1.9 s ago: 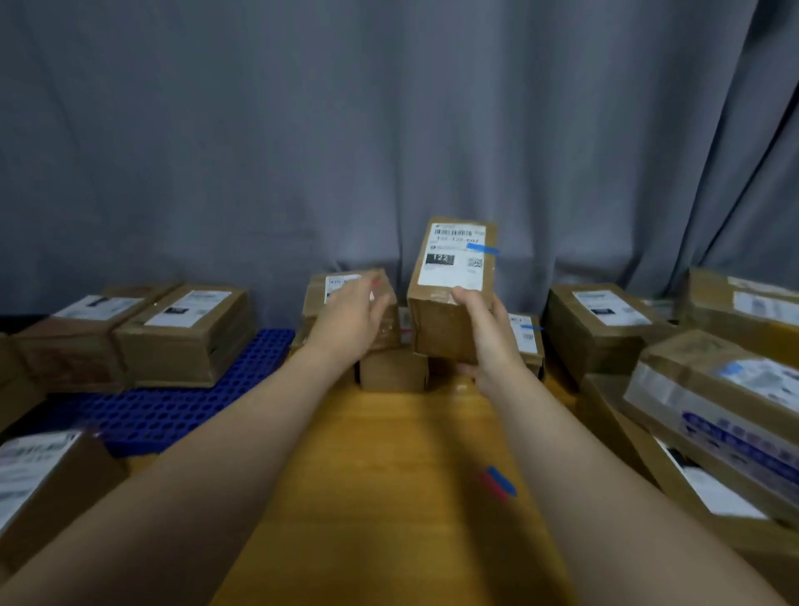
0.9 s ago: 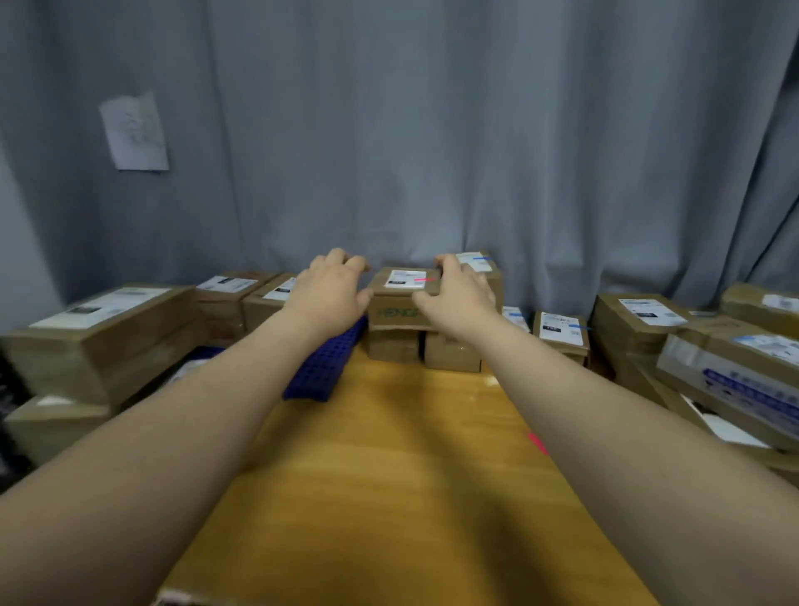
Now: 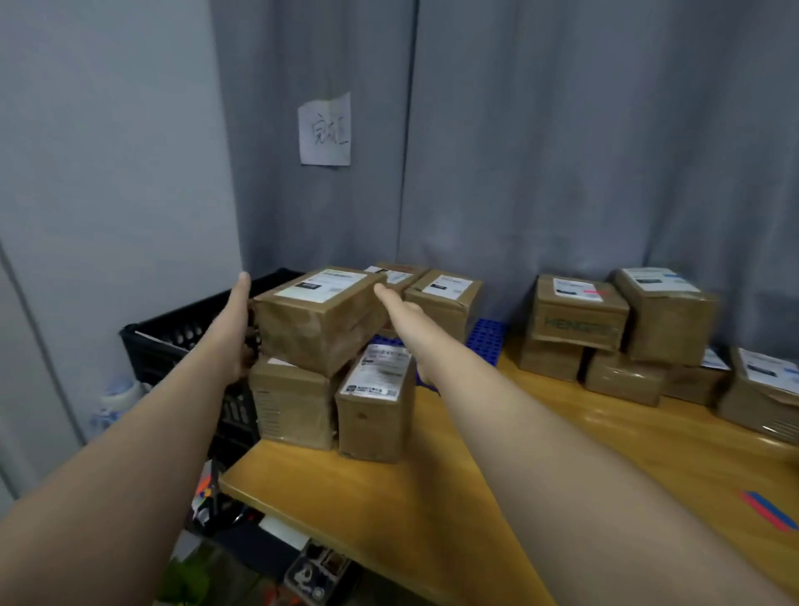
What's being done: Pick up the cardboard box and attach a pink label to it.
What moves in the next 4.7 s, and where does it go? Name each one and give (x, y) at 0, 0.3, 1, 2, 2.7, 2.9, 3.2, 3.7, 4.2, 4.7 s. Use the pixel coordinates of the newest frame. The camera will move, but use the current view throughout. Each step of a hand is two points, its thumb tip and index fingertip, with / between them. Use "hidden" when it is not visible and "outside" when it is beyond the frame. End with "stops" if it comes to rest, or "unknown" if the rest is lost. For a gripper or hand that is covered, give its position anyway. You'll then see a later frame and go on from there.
cardboard box marked 010: (320, 317) (355, 327) (488, 304) (692, 433) (686, 473) (694, 476) (704, 483) (749, 498) stops
pink and blue sticky label pad: (769, 510) (769, 510) (769, 510) (769, 510) (746, 507) (761, 505) (726, 404) (697, 419) stops
left hand: (249, 270)/(270, 305) (312, 297)/(329, 336) (479, 313)/(489, 322) (717, 428)/(669, 379) (695, 456)/(670, 436) (697, 456)/(669, 434) (694, 453)/(656, 420) (712, 438)/(690, 405) (693, 422)/(682, 418) (709, 429)/(689, 431)
right hand: (372, 277)/(397, 301) (399, 297)/(409, 332) (574, 298)/(530, 325) (770, 423)/(745, 452) (756, 512)/(778, 513) (769, 498)/(783, 496) (734, 415)/(715, 411) (713, 431)/(702, 413) (705, 432)/(700, 409) (713, 426)/(700, 411)

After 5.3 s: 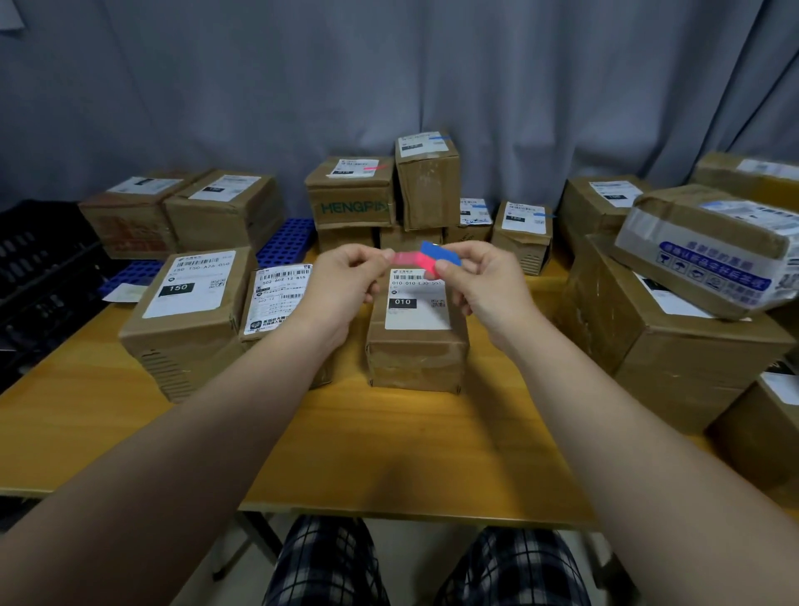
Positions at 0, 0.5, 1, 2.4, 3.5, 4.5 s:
cardboard box marked 010: (417, 329) (417, 329) (417, 329) (419, 327) (456, 245) (487, 184)
pink and blue sticky label pad: (436, 260) (487, 345) stops
pink sticky label: (407, 259) (422, 276) (420, 267) (442, 289) (482, 211) (500, 154)
left hand: (391, 251)/(394, 259) (406, 261)/(406, 272) (411, 256)/(416, 264) (423, 291)/(438, 278) (425, 278)/(411, 248) (428, 194)/(415, 169)
right hand: (439, 261)/(435, 250) (496, 317)/(514, 307) (424, 274)/(427, 263) (440, 278)/(462, 282) (473, 268)/(509, 254) (503, 172)/(540, 173)

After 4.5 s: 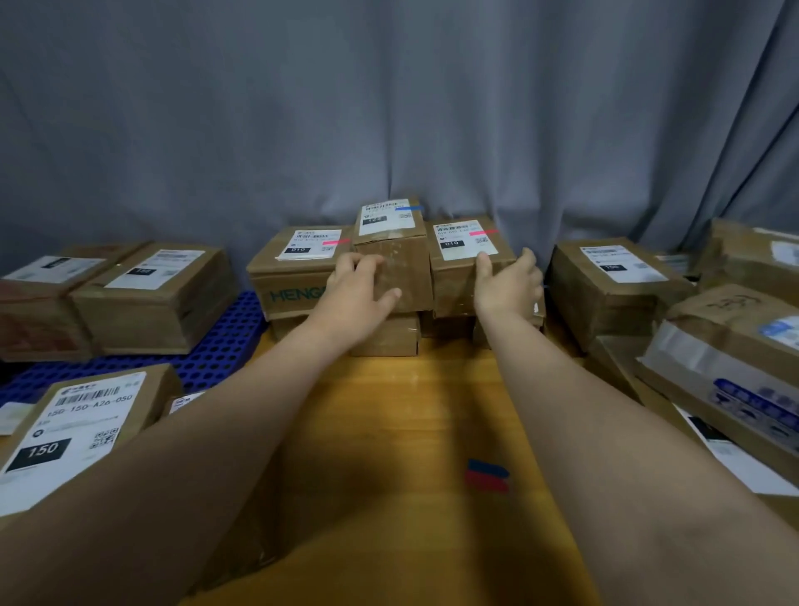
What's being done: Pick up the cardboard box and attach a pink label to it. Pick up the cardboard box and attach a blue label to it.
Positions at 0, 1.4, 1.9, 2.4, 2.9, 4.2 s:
cardboard box marked 010: (469, 262) (471, 284) stops
small narrow cardboard box: (200, 412) (312, 426) (394, 371) (418, 416) (388, 439) (397, 499)
pink and blue sticky label pad: (487, 476) (487, 476) (487, 476) (487, 476) (474, 486) (395, 416)
pink sticky label: (483, 232) (482, 250) stops
left hand: (399, 286)/(383, 251) (292, 456)/(280, 422) (383, 436)/(373, 402) (422, 427)/(406, 390) (372, 426)/(368, 401) (418, 405)/(406, 375)
right hand: (488, 251)/(529, 249) (320, 455)/(343, 431) (424, 424)/(443, 390) (441, 414)/(450, 398) (466, 482)/(492, 465) (422, 403)/(398, 389)

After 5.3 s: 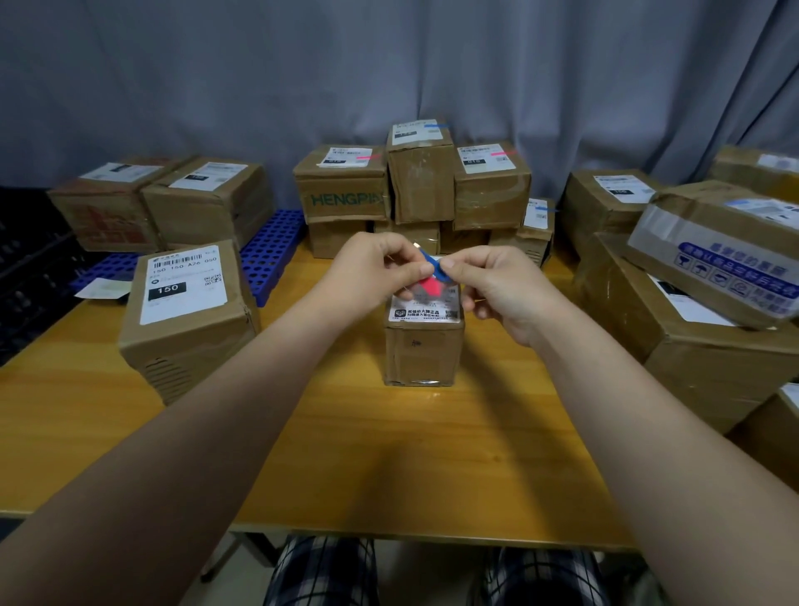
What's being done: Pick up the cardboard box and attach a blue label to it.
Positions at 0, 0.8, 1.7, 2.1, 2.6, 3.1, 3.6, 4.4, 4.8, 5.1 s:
small narrow cardboard box: (424, 325) (424, 325) (424, 325) (424, 319) (424, 320) (425, 318) (447, 236) (576, 144) (554, 163) (554, 153)
pink and blue sticky label pad: (433, 276) (490, 298) (477, 344) stops
blue sticky label: (427, 257) (423, 264) (437, 259) (451, 265) (440, 273) (451, 277) (479, 201) (602, 118) (571, 139) (571, 141)
left hand: (431, 268)/(428, 266) (407, 261)/(408, 266) (425, 236)/(432, 258) (425, 281)/(428, 266) (424, 279)/(435, 259) (426, 279)/(431, 269) (429, 249)/(414, 226) (557, 150)/(547, 148) (513, 155)/(508, 147) (513, 128)/(508, 121)
right hand: (441, 258)/(430, 268) (503, 291)/(504, 283) (448, 249)/(449, 249) (455, 258)/(462, 261) (444, 271)/(442, 281) (464, 266)/(472, 282) (446, 249)/(476, 222) (585, 142)/(603, 143) (553, 151)/(573, 146) (539, 134)/(574, 118)

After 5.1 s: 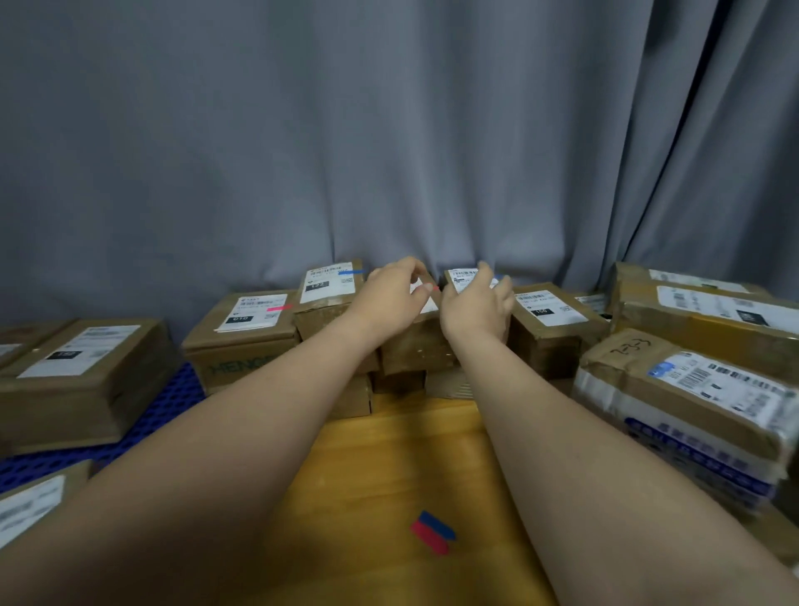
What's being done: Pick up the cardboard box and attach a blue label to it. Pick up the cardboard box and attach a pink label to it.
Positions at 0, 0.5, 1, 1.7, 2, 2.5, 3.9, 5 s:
small narrow cardboard box: (472, 294) (479, 319) stops
cardboard box marked 150: (35, 506) (35, 506) (166, 491) (330, 410) (342, 413) (350, 475) outside outside
pink and blue sticky label pad: (433, 532) (433, 532) (433, 532) (433, 532) (433, 532) (427, 535) (330, 451) (313, 471)
left hand: (427, 281)/(421, 271) (270, 330)/(264, 290) outside (263, 516)/(219, 460) (296, 504)/(253, 447) (307, 461)/(301, 428) (331, 480)/(331, 442) (326, 499)/(318, 503)
right hand: (454, 281)/(484, 262) (286, 336)/(295, 305) (73, 583)/(99, 568) (334, 521)/(350, 452) (363, 511)/(378, 444) (412, 517)/(436, 512) (342, 443)/(328, 457) (319, 476)/(308, 469)

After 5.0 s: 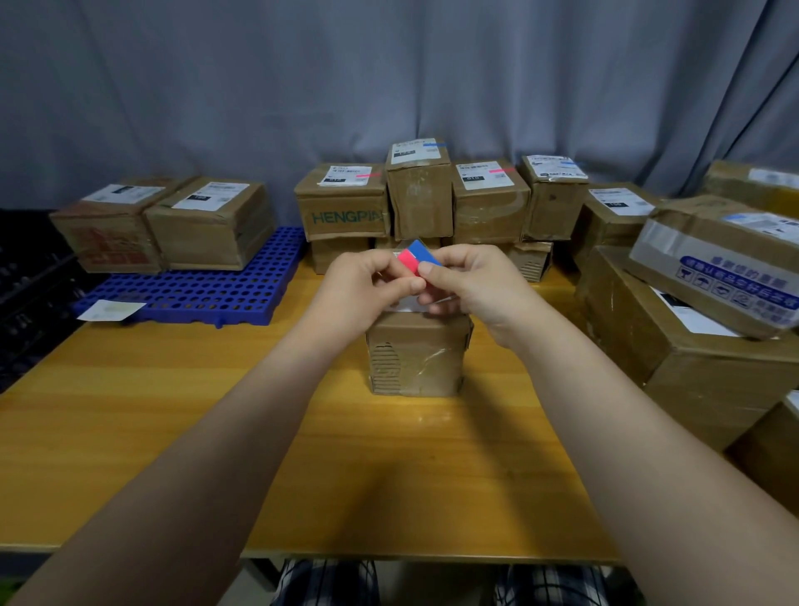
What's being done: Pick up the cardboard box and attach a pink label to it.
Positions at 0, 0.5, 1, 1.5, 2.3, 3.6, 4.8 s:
cardboard box marked 150: (418, 337) (418, 337) (418, 337) (418, 337) (417, 317) (408, 315) (317, 110)
pink and blue sticky label pad: (417, 259) (435, 264) (489, 360) stops
pink sticky label: hidden (403, 259) (421, 266) (436, 258) (436, 270) (425, 274) (347, 79)
left hand: (423, 283)/(416, 286) (388, 250)/(389, 260) (404, 256)/(402, 274) (417, 246)/(419, 263) (425, 295)/(402, 244) (423, 308)/(413, 268) (316, 119)/(289, 80)
right hand: (418, 268)/(408, 267) (429, 277)/(427, 263) (492, 331)/(511, 311) (431, 265)/(436, 254) (444, 267)/(449, 272) (447, 267)/(457, 261) (364, 133)/(369, 81)

